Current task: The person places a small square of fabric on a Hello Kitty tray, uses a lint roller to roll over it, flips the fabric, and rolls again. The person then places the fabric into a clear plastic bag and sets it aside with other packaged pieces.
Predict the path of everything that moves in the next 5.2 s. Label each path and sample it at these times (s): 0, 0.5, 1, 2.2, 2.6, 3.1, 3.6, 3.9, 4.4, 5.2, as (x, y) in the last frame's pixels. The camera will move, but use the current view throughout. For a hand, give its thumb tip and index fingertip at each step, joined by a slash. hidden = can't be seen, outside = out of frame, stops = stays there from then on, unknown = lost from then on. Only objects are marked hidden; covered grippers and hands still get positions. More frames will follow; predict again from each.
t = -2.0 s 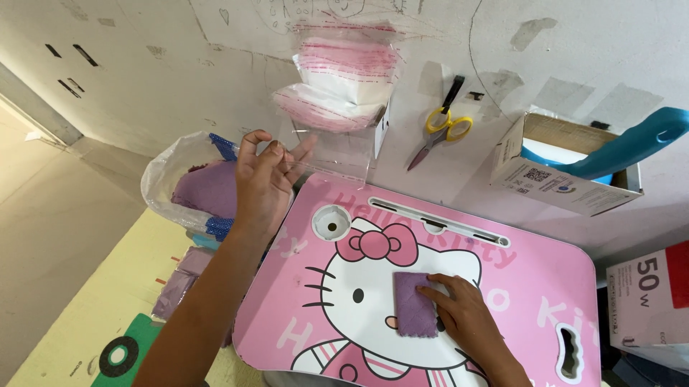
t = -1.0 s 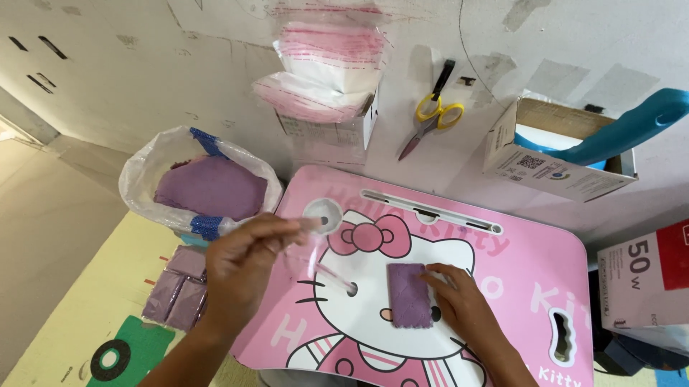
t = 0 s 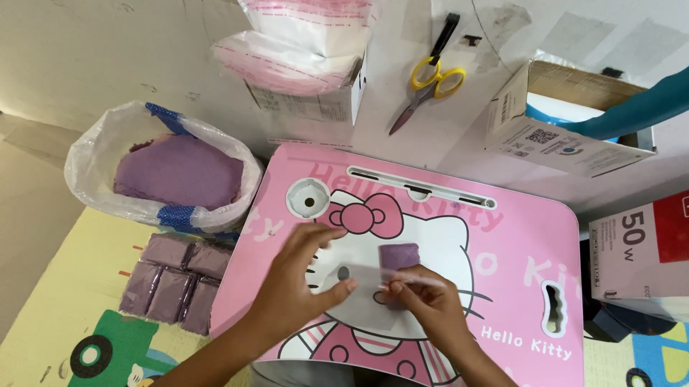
folded purple fabric square: (399, 269) (399, 269) (404, 282) (420, 251) (421, 249) (422, 251) (425, 249) (423, 247) (430, 244) (409, 257)
small clear plastic bag: (382, 285) (360, 273) (358, 276) (384, 293) (385, 291) (378, 289) (379, 286) (383, 289) stops
left hand: (351, 280)/(347, 241) (352, 266)/(351, 272) (350, 262)/(353, 268) (378, 277)/(381, 271) (378, 275)/(383, 267) (380, 265)/(389, 254) (379, 260)/(391, 244) (378, 260)/(390, 244) (375, 259)/(390, 241) (382, 257)/(391, 245)
right hand: (392, 285)/(386, 282) (435, 263)/(419, 243) (409, 278)/(413, 252) (433, 247)/(440, 234) (433, 244)/(439, 232) (431, 242)/(436, 230) (435, 243)/(441, 231) (437, 242)/(444, 232) (444, 242)/(451, 233) (422, 251)/(430, 235)

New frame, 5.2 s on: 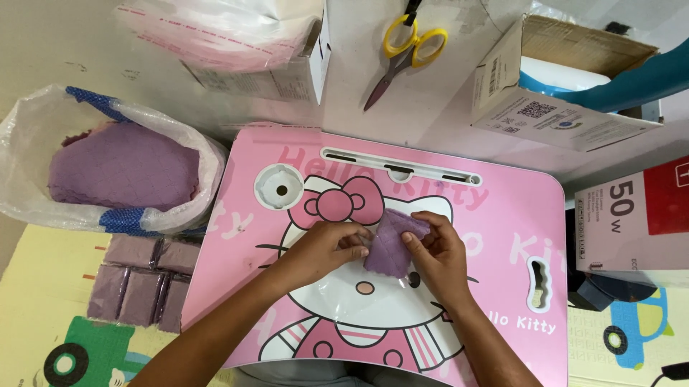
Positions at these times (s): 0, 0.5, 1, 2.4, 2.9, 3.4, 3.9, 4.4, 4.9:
folded purple fabric square: (393, 244) (389, 255) (384, 261) (370, 246) (380, 253) (376, 247) (380, 243) stops
small clear plastic bag: (371, 282) (371, 272) (368, 272) (379, 230) stops
left hand: (363, 250)/(373, 235) (362, 242)/(369, 233) (365, 245)/(371, 233) (359, 218)/(357, 205) (370, 236)/(362, 196) (366, 223)/(349, 188) (369, 230)/(367, 202) (369, 228)/(368, 217) (360, 219)/(369, 213)
right hand: (407, 237)/(414, 220) (398, 243)/(398, 230) (389, 246)/(388, 232) (402, 236)/(441, 199) (409, 230)/(425, 210) (400, 238)/(414, 203) (403, 233)/(411, 209) (406, 233)/(419, 203) (413, 225)/(402, 216)

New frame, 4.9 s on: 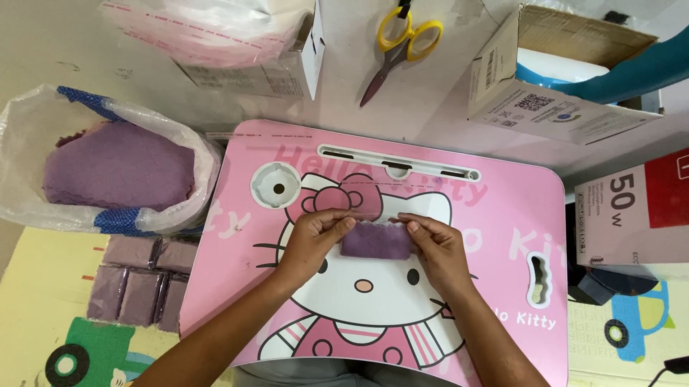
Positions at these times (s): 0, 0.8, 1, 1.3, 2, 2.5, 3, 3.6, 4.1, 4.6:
folded purple fabric square: (377, 240) (372, 248) (371, 247) (374, 245) (371, 233) (369, 234) (382, 218) (388, 228) (365, 254) (349, 258)
small clear plastic bag: (378, 229) (373, 242) (371, 243) (375, 243) (372, 232) (370, 233) (382, 218) (388, 228) (366, 252) (350, 257)
left hand: (356, 215)/(366, 209) (342, 229)/(350, 220) (338, 229)/(347, 225) (330, 229)/(337, 218) (343, 238)/(341, 195) (341, 242)/(339, 193) (379, 257)/(381, 222) (369, 250)/(378, 235) (343, 261)/(354, 252) (322, 266)/(320, 266)
right hand: (410, 221)/(399, 212) (409, 228)/(403, 219) (408, 228)/(404, 220) (415, 230)/(410, 240) (400, 232)/(396, 208) (396, 240)/(395, 216) (394, 247)/(398, 225) (401, 245)/(395, 240) (390, 248)/(384, 224) (388, 258)/(382, 232)

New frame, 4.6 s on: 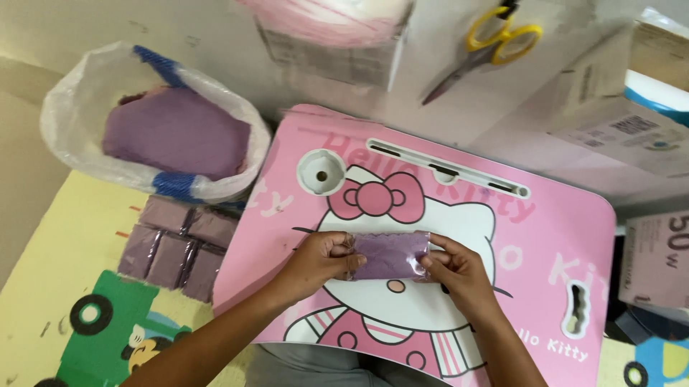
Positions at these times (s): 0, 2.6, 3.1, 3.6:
folded purple fabric square: (390, 256) (191, 273) (184, 270) hidden
small clear plastic bag: (391, 256) (191, 273) (184, 270) hidden
left hand: (364, 260)/(360, 259) (181, 290)/(176, 297) (151, 296)/(123, 305) (199, 161)/(198, 152)

